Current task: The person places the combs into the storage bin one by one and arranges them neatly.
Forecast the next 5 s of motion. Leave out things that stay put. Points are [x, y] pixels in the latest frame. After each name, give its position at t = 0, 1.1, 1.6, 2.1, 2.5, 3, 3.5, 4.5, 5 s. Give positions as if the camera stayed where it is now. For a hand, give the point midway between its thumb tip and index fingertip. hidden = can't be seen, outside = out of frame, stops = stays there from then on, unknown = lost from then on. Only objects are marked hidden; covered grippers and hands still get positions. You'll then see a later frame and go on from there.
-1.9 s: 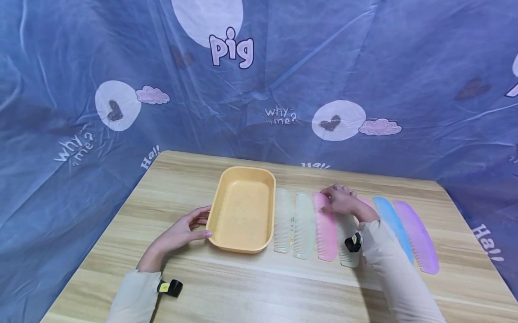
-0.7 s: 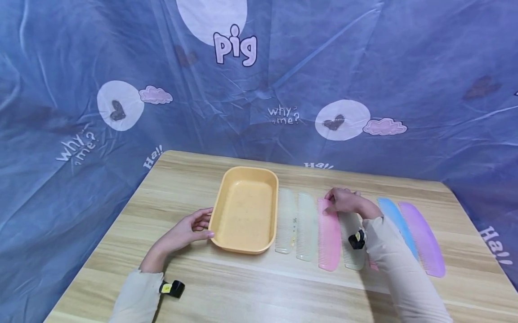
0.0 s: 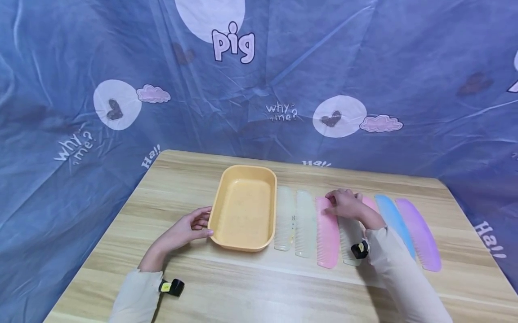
pink plastic comb: [328, 232] [329, 231] [331, 229] [334, 230] [335, 234] [334, 234] [324, 218] [290, 201] [274, 201]
right hand: [330, 205] [330, 207] [331, 210] [332, 208] [335, 208] [340, 204] [338, 192] [308, 175] [293, 174]

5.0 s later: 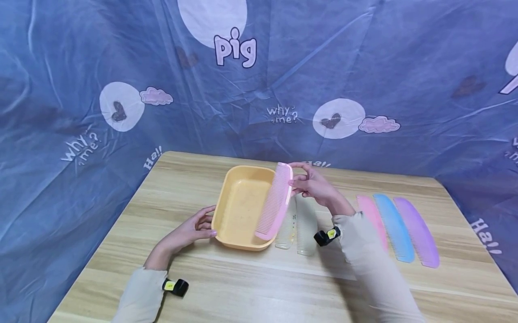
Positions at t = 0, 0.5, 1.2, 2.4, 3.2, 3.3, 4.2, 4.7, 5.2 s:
pink plastic comb: [275, 201] [266, 206] [264, 209] [263, 210] [256, 215] stops
right hand: [294, 175] [282, 178] [275, 182] [277, 184] [281, 181] [285, 180] [307, 188] [309, 194] [310, 197]

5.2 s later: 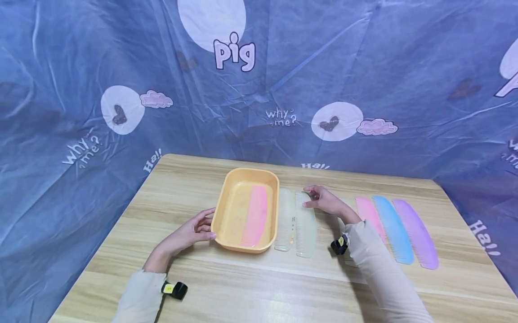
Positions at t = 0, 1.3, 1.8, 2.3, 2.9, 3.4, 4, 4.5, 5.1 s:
translucent whitish comb: [306, 224] [306, 225] [307, 227] [307, 228] [307, 229] [306, 232] [306, 232] [306, 232] [314, 231]
right hand: [309, 198] [308, 201] [309, 204] [313, 210] [315, 210] [310, 208] [309, 208] [310, 208] [313, 207]

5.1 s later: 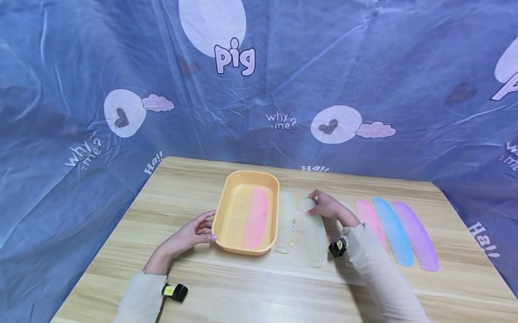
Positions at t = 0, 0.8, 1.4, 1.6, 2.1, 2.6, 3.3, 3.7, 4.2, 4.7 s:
translucent whitish comb: [315, 232] [315, 234] [311, 227] [310, 226] [305, 219] [294, 213] [275, 203] [262, 206] [250, 210] [245, 211]
right hand: [313, 208] [321, 205] [322, 199] [322, 197] [319, 191] [311, 184] [294, 176] [280, 178] [267, 181] [259, 183]

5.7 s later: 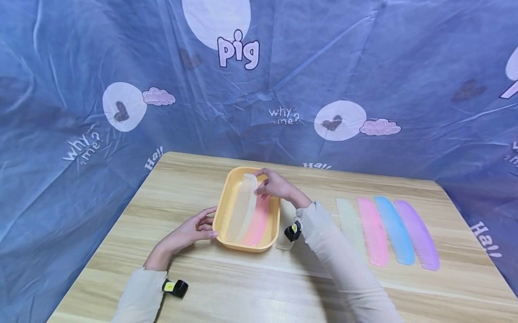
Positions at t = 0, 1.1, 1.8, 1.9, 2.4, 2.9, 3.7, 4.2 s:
right hand: [259, 185] [257, 183] [263, 187] [265, 186] [277, 179] [291, 177] [296, 188] [293, 192]

